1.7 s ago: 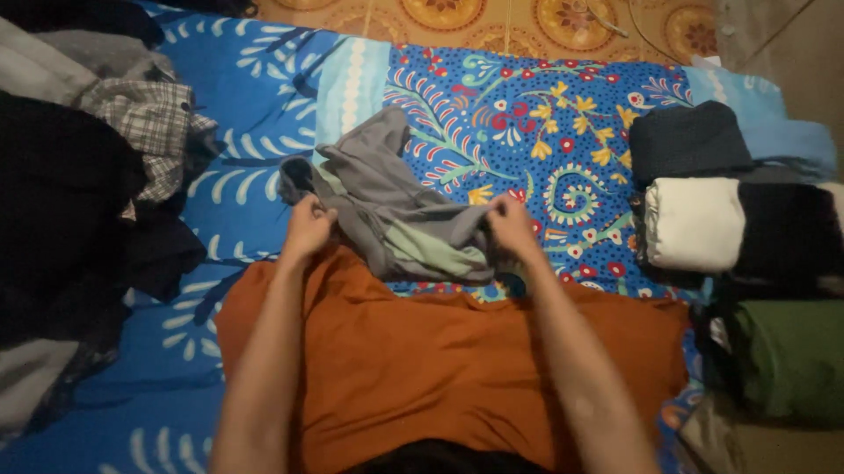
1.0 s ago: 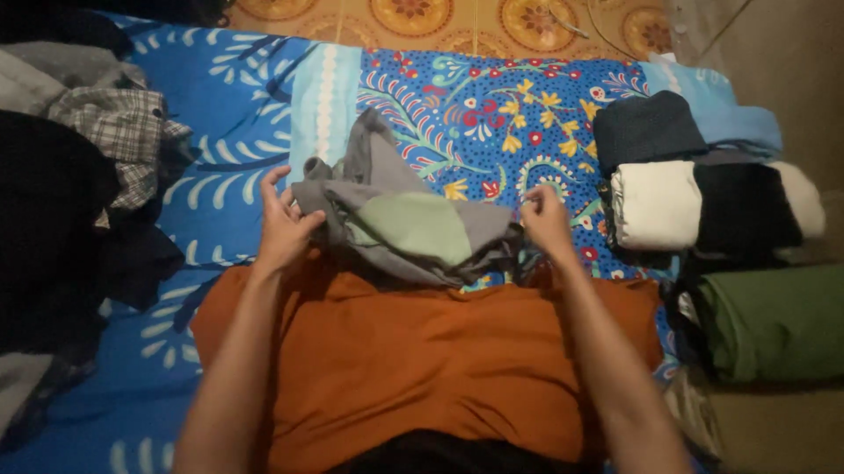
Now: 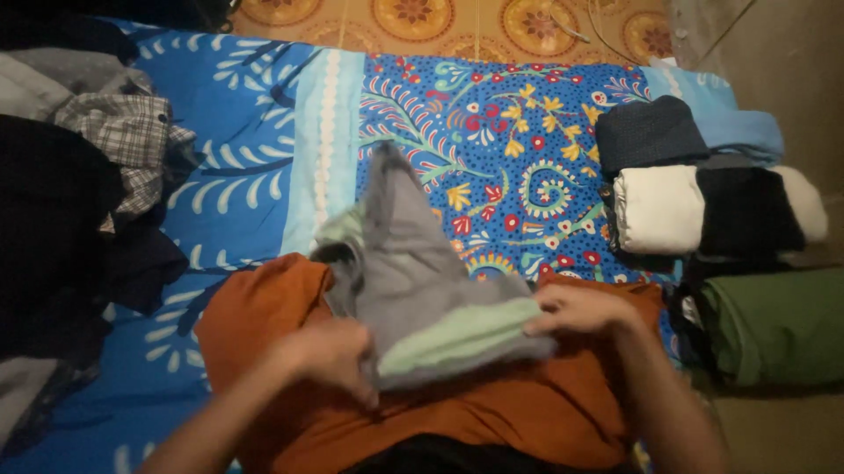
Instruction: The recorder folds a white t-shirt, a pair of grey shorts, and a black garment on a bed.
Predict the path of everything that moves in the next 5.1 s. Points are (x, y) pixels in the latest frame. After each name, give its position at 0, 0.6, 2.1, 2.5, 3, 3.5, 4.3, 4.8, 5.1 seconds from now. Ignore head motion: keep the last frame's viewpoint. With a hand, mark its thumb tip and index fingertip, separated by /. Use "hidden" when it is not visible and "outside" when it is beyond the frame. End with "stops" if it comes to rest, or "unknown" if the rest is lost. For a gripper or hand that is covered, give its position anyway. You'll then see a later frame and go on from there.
grey shorts with green panels: (429, 296) (448, 231) (421, 157) (422, 162) (424, 169) (407, 167) (405, 160) (413, 159) (418, 162)
left hand: (372, 402)/(366, 377) (344, 177)/(339, 176) (344, 184)/(333, 183) (327, 167)/(323, 174) (327, 161)/(325, 165) (283, 151)/(276, 142) (448, 237)/(433, 226) (385, 215)/(387, 202) (429, 225)/(430, 220)
right hand: (529, 334)/(524, 334) (542, 170)/(539, 174) (450, 195)/(426, 209) (476, 236)/(472, 235) (466, 242)/(474, 250) (509, 206)/(518, 204) (461, 220)/(457, 221) (436, 220)/(450, 209) (506, 206)/(504, 191)

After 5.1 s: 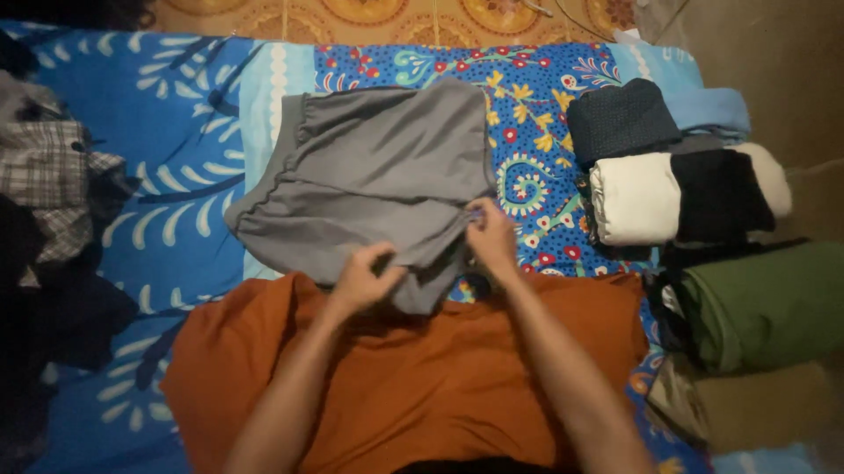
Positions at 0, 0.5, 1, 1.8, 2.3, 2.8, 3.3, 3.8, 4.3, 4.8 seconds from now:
grey shorts with green panels: (376, 187) (383, 203) (381, 196) (369, 208) (362, 168) (365, 172) (371, 218) (368, 210) (366, 212) (360, 193)
left hand: (394, 260)/(395, 252) (285, 220)/(277, 203) (263, 260)/(272, 228) (217, 253)/(226, 248) (231, 161)/(205, 134) (268, 229)/(261, 223) (261, 277)/(261, 270) (275, 197)/(271, 177) (284, 213)/(276, 218) (268, 192)/(260, 169)
right hand: (475, 223)/(471, 207) (446, 317)/(454, 297) (476, 292)/(469, 282) (478, 181)/(472, 179) (465, 94)/(473, 83) (473, 207)/(482, 201) (492, 235)/(505, 246) (431, 153)/(427, 119) (432, 154)/(431, 150) (438, 145)/(435, 129)

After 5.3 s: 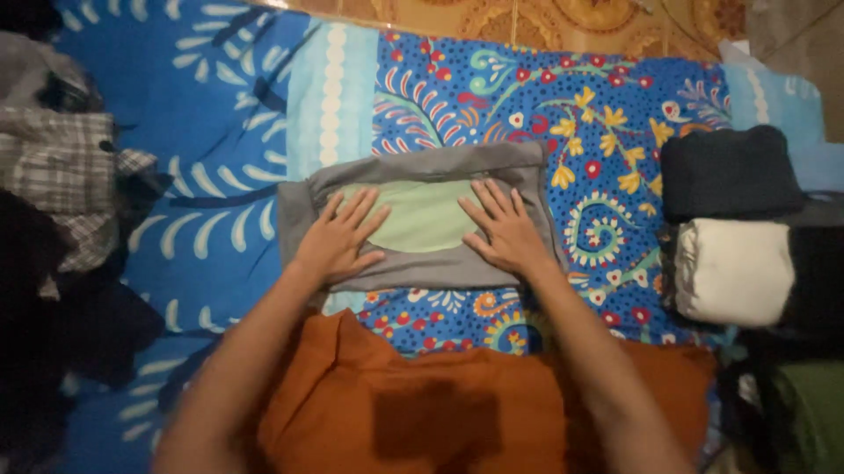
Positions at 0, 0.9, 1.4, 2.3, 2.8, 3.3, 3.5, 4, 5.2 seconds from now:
grey shorts with green panels: (419, 217) (423, 221) (426, 229) (472, 237) (480, 238) (459, 249) (458, 254) (465, 247) (453, 267)
left hand: (384, 255)/(386, 205) (325, 292)/(333, 281) (299, 241)/(275, 233) (410, 230)/(388, 211) (393, 240)/(376, 224) (406, 248)/(394, 224) (428, 249)/(414, 218) (504, 320)/(517, 285) (442, 266)/(419, 252)
right hand: (464, 239)/(460, 199) (548, 278)/(536, 261) (484, 270)/(485, 224) (463, 211)/(448, 179) (471, 233)/(470, 197) (446, 236)/(437, 206) (453, 234)/(431, 213) (519, 203)/(526, 188) (493, 262)/(510, 252)

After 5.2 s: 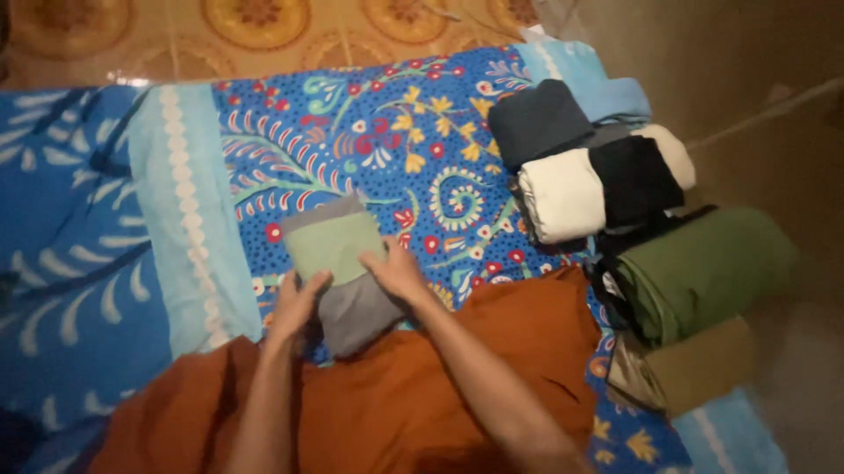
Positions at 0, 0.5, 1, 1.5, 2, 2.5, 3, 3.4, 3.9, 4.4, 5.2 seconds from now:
grey shorts with green panels: (343, 274) (386, 280) (558, 205) (598, 175) (590, 181) (561, 201) stops
black shorts: outside outside outside outside outside outside outside outside outside (56, 345) (321, 265)
left hand: (322, 272)/(301, 268) (371, 278)/(363, 253) (542, 211)/(532, 199) (611, 227)/(587, 168) (607, 229)/(587, 171) (446, 233)/(425, 176) (147, 354)/(55, 330) (29, 426)/outside outside (94, 412)/(69, 403) (241, 328)/(233, 274)
right hand: (363, 252)/(380, 241) (403, 258)/(393, 268) (580, 193)/(574, 178) (595, 158)/(597, 130) (591, 165)/(596, 136) (467, 187)/(465, 148) (160, 285)/(125, 254) (48, 370)/(6, 346) outside (110, 340)/(106, 329) (441, 233)/(444, 222)

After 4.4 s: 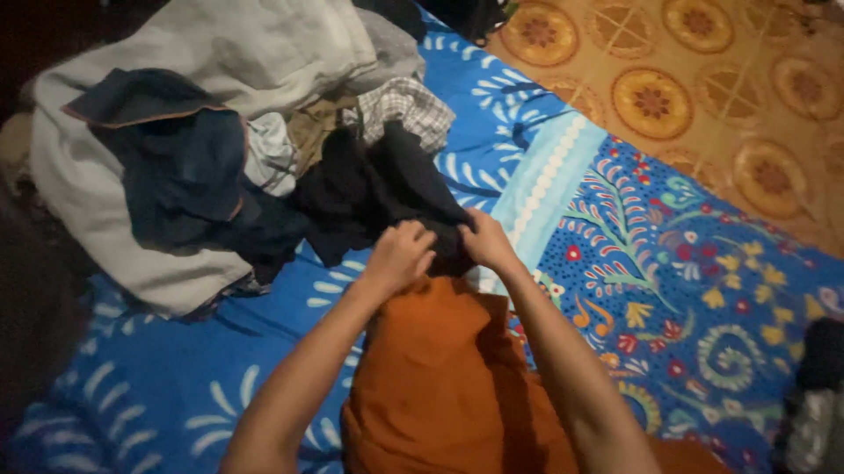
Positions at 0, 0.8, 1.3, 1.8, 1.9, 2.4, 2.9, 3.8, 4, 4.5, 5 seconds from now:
black shorts: (415, 198) (593, 307) (761, 435) (638, 309) (596, 280) (572, 267) (581, 260) (588, 256) (590, 252) (606, 231) (612, 249)
grey and white plaid garment: (406, 112) (427, 144) stops
left hand: (432, 257)/(431, 240) (523, 291)/(559, 256) (657, 456)/(651, 421) (551, 262)/(534, 262) (503, 236)/(489, 237) (481, 250)/(460, 235) (468, 252)/(452, 238) (572, 229)/(551, 189) (570, 188)/(540, 166) (562, 154)/(560, 139) (554, 336)/(567, 309)
right hand: (460, 225)/(459, 216) (695, 369)/(700, 363) outside (773, 258)/(766, 241) (714, 246)/(730, 229) (567, 358)/(581, 336) (635, 364)/(637, 361) (676, 235)/(689, 238) (676, 219)/(691, 224) (688, 233)/(705, 229) (622, 374)/(627, 362)

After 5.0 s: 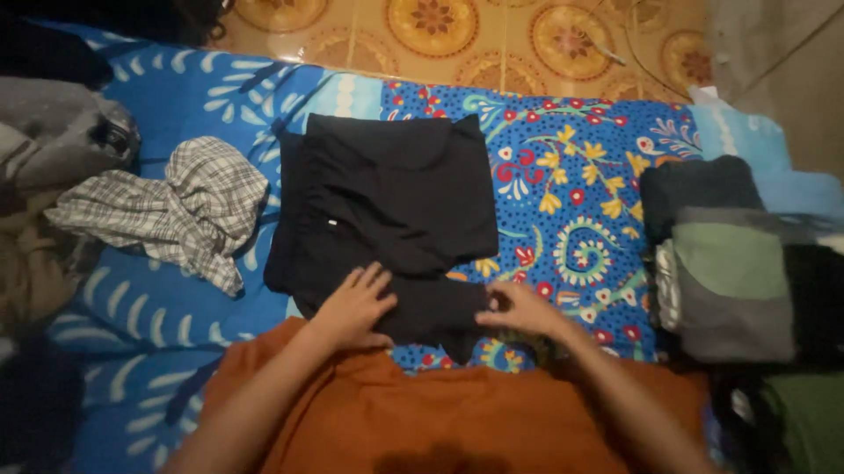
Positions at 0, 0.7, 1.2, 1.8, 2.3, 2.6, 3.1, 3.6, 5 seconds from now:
black shorts: (389, 230) (386, 227) (388, 222) (388, 228) (379, 254) (381, 222) (365, 211) (369, 210) (396, 279)
left hand: (391, 342)/(390, 307) (365, 286)/(367, 273) (343, 300)/(351, 254) (294, 277)/(303, 263) (250, 332)/(259, 300) (278, 244)/(274, 228) (257, 201)/(232, 182) (291, 287)/(298, 266) (297, 301)/(297, 291)
right hand: (482, 327)/(484, 311) (457, 296)/(464, 302) (491, 269)/(507, 251) (493, 311)/(486, 295) (506, 284)/(502, 281) (490, 162)/(490, 157) (452, 132)/(463, 113) (476, 249)/(468, 227) (491, 318)/(490, 310)

